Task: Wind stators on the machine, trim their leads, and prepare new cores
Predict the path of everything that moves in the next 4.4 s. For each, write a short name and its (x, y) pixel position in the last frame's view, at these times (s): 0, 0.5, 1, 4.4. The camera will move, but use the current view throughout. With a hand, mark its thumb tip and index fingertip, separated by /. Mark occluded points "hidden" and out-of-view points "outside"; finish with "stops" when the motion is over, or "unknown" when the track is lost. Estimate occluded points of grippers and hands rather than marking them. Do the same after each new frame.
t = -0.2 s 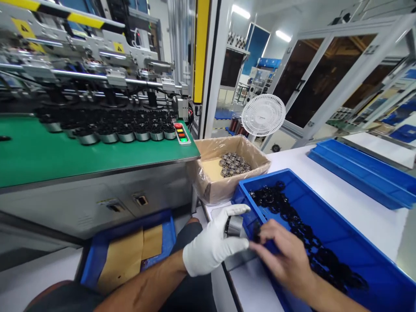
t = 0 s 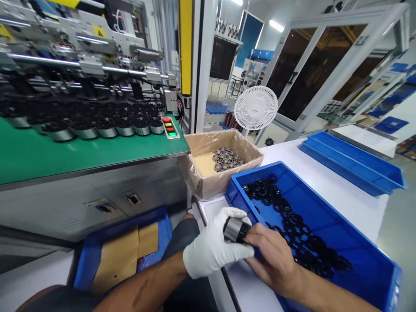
left hand: (256, 258)/(244, 219) (254, 258)/(242, 224) (244, 249)/(242, 224) (240, 161)/(237, 159)
right hand: (248, 248)/(244, 246) (252, 242)/(243, 228) (247, 245)/(240, 230) (266, 194)/(262, 192)

